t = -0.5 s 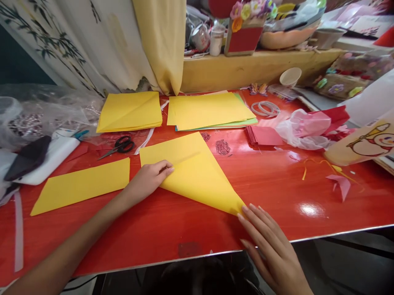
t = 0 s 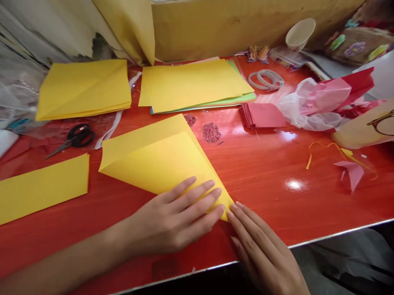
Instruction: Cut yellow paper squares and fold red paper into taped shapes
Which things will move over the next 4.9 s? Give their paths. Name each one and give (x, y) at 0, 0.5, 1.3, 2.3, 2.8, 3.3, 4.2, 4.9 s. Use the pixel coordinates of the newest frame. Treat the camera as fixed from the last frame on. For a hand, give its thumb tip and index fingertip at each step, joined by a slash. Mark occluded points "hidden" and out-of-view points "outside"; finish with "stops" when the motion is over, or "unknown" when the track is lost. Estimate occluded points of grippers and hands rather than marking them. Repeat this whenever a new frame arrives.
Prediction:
yellow paper sheet: (167, 160) (177, 163) (178, 162) (175, 157) stops
left hand: (201, 221)/(219, 206) (208, 220)/(223, 211) (208, 219)/(230, 213) (210, 215)/(229, 205) stops

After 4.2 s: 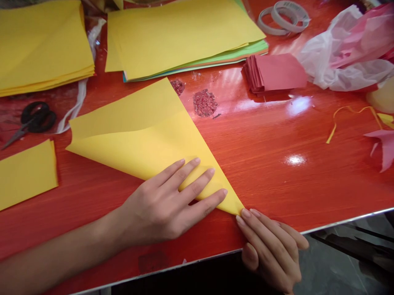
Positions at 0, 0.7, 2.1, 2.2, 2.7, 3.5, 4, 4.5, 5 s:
yellow paper sheet: (156, 138) (156, 138) (158, 138) (158, 139) (159, 138) (159, 142) (150, 145) (138, 153) (122, 166)
left hand: (200, 205)/(223, 192) (201, 206)/(223, 193) (200, 206)/(223, 193) (200, 205)/(223, 193) (213, 227)/(225, 193) (214, 237)/(236, 207) (160, 204)/(177, 180) (129, 201)/(124, 162) (160, 224)/(162, 187)
right hand: (250, 240)/(234, 223) (249, 239)/(234, 223) (248, 238)/(235, 223) (249, 238)/(235, 223) (253, 247)/(238, 228) (272, 250)/(253, 227) (263, 237)/(245, 227) (265, 234)/(242, 224) (270, 238)/(247, 232)

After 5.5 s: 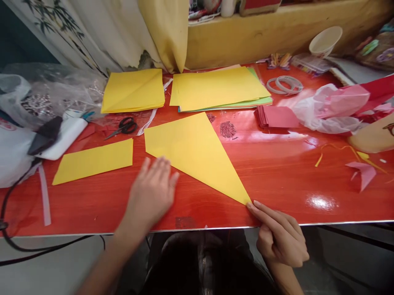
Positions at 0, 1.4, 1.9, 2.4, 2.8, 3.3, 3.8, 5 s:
yellow paper sheet: (196, 152) (184, 144) (179, 146) (179, 151) (179, 151) (179, 151) (201, 174) (203, 157)
black-handled scissors: (124, 128) (124, 128) (125, 123) (126, 117) (213, 212) (219, 206) (274, 200) (265, 231)
left hand: (180, 179)/(174, 163) (147, 151)/(148, 142) unknown
right hand: (267, 221)/(253, 210) (224, 204)/(218, 193) (226, 209)/(221, 197) (287, 248)/(269, 228) (217, 211)/(200, 204) (222, 219)/(216, 198) (258, 196)/(254, 186) (252, 240)/(239, 210)

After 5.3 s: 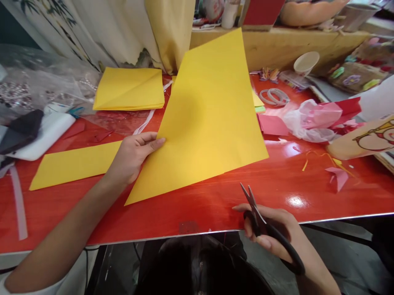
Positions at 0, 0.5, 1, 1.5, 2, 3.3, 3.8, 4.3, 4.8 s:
yellow paper sheet: (203, 127) (213, 126) (217, 127) (217, 127) (217, 127) (220, 128) (223, 134) (226, 136) (226, 136)
black-handled scissors: (263, 224) (247, 211) (248, 210) (247, 210) (247, 209) (248, 206) (248, 206) (248, 203) (247, 202)
left hand: (167, 140)/(167, 137) (170, 143)/(172, 138) (173, 147)/(175, 141) (174, 147)/(175, 141) (175, 147)/(176, 141) (176, 150)/(178, 146) (177, 153)/(179, 150) (180, 156)/(182, 153) (180, 156)/(181, 153)
right hand: (253, 238)/(234, 213) (239, 227)/(223, 201) (238, 225)/(225, 204) (237, 227)/(225, 205) (236, 222)/(227, 209) (236, 223)/(234, 215) (237, 221)/(233, 211) (235, 218)/(243, 223) (234, 219)/(247, 226)

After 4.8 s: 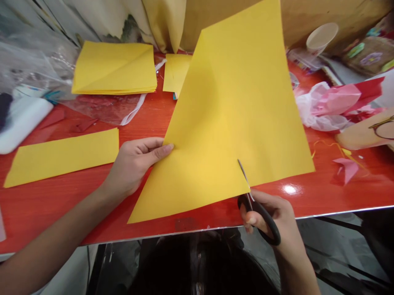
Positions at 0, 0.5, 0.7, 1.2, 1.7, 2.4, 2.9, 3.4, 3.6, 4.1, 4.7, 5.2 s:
yellow paper sheet: (228, 125) (228, 126) (228, 126) (227, 128) (229, 130) (228, 132) (228, 138) (230, 132) (232, 131) (229, 135) (232, 144) (234, 146)
left hand: (174, 148)/(176, 144) (174, 148)/(176, 146) (174, 149)/(176, 143) (173, 150)/(177, 143) (175, 151)/(177, 145) (176, 152)/(178, 149) (176, 153)/(179, 150) (177, 157)/(176, 156) (177, 158)/(178, 156) (178, 159)/(179, 158) (180, 163)/(179, 162) (182, 164)/(182, 163)
right hand: (236, 218)/(249, 224) (235, 217)/(248, 223) (235, 218)/(248, 222) (234, 216)/(249, 223) (235, 216)/(248, 219) (234, 216)/(247, 219) (245, 214)/(244, 216) (247, 218)/(247, 219) (247, 215)/(246, 218) (239, 212)/(251, 219) (241, 209)/(248, 216) (241, 205)/(244, 202)

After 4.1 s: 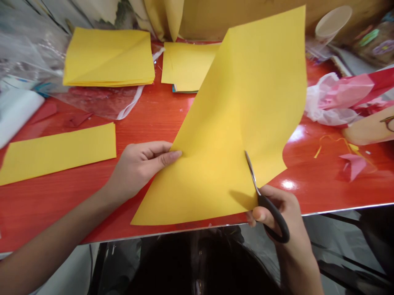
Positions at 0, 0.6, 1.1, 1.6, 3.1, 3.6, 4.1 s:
yellow paper sheet: (234, 129) (237, 139) (239, 141) (240, 146) (232, 159) stops
left hand: (179, 155)/(180, 154) (181, 159)/(180, 159) (183, 161)/(183, 160) (187, 162)/(187, 163) (190, 167)/(197, 168) (191, 169)/(195, 173) (191, 170)/(195, 175)
right hand: (244, 211)/(255, 217) (247, 208)/(253, 214) (247, 204)/(248, 200) (248, 199)/(242, 192) (250, 199)/(240, 186) (240, 202)/(234, 187) unknown

